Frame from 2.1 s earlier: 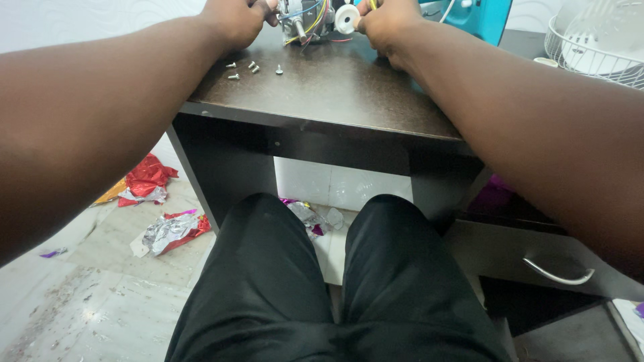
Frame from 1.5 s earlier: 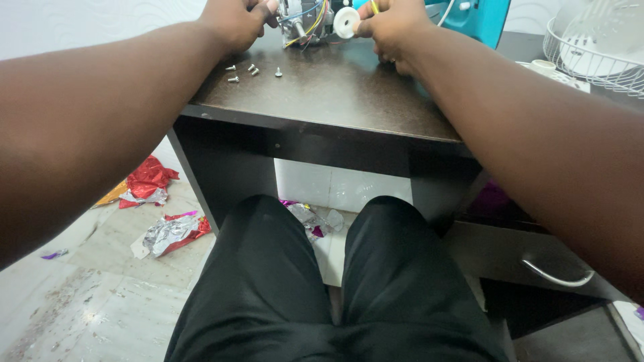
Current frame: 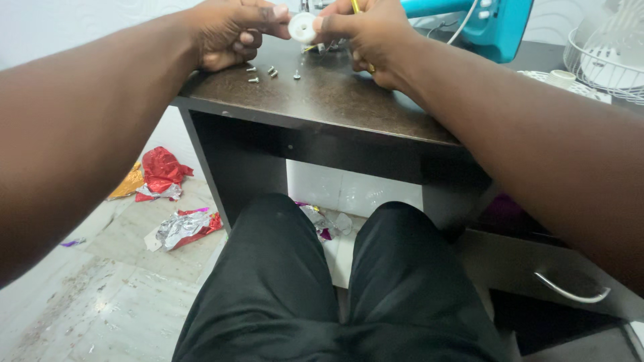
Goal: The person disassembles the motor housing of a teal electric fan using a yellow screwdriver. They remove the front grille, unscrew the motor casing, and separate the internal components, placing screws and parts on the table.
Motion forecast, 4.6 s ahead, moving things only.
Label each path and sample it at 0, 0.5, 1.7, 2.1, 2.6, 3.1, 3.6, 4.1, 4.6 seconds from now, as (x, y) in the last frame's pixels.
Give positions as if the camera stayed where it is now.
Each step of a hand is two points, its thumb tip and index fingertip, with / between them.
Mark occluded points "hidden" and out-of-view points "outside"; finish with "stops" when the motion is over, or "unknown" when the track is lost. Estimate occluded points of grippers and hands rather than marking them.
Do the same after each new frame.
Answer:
white plastic gear: (304, 27) (272, 47) (270, 59) stops
yellow screwdriver: (356, 10) (323, 15) hidden hidden hidden hidden (363, 17) (382, 33) (375, 26)
fan motor assembly: (322, 25) (322, 25) (324, 27) (321, 28) (319, 28) (320, 25) (310, 26) (312, 25) (313, 13)
left hand: (281, 13)/(280, 19) (263, 36)/(258, 40) (262, 23)/(235, 29) (274, 21)/(253, 34) (272, 8)/(273, 32) (272, 19)/(266, 32) (264, 19)/(252, 30) (271, 2)/(259, 0) (285, 2)/(275, 25)
right hand: (316, 31)/(322, 30) (289, 40)/(296, 37) (356, 16)/(366, 32) (360, 23)/(372, 36) (352, 19)/(365, 38) (341, 24)/(361, 35) (330, 33)/(337, 35) outside/(363, 24) (371, 3)/(364, 21)

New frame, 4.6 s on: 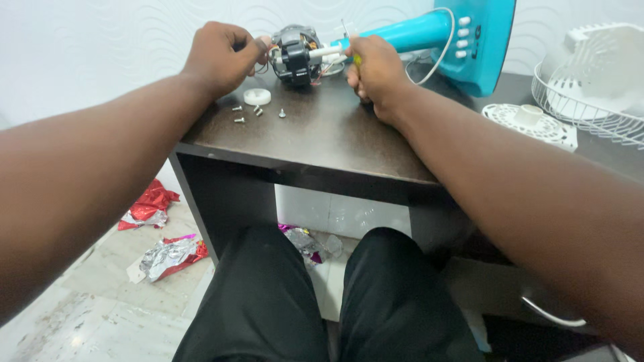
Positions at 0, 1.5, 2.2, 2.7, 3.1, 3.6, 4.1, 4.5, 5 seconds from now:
yellow screwdriver: (357, 59) (341, 58) (322, 57) (323, 57) (322, 58) (322, 59) (323, 58) (324, 57) (322, 51)
left hand: (268, 40)/(260, 60) (260, 57)/(259, 60) (281, 68)/(267, 55) stops
right hand: (352, 39)/(347, 55) (342, 51)/(343, 54) (323, 47)/(326, 51) (320, 47)/(325, 52) (323, 47)/(326, 53) (323, 47)/(327, 54) (325, 48)/(327, 54) (326, 48)/(330, 52) (323, 44)/(327, 48)

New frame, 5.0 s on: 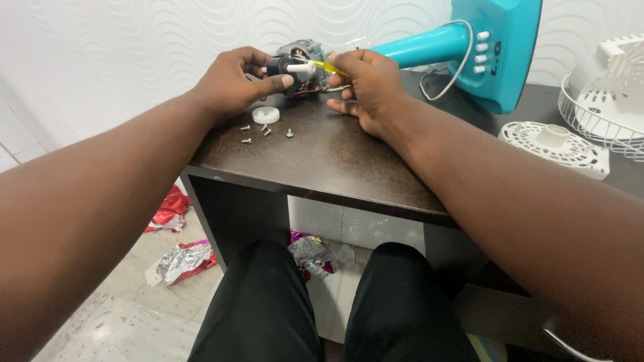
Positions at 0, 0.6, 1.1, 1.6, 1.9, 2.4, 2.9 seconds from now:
left hand: (289, 85)/(273, 69) (288, 86)/(271, 68) (289, 87)/(272, 67) (288, 84)/(273, 67) (271, 56)/(276, 66) (272, 59)/(275, 66) (282, 67)/(274, 52)

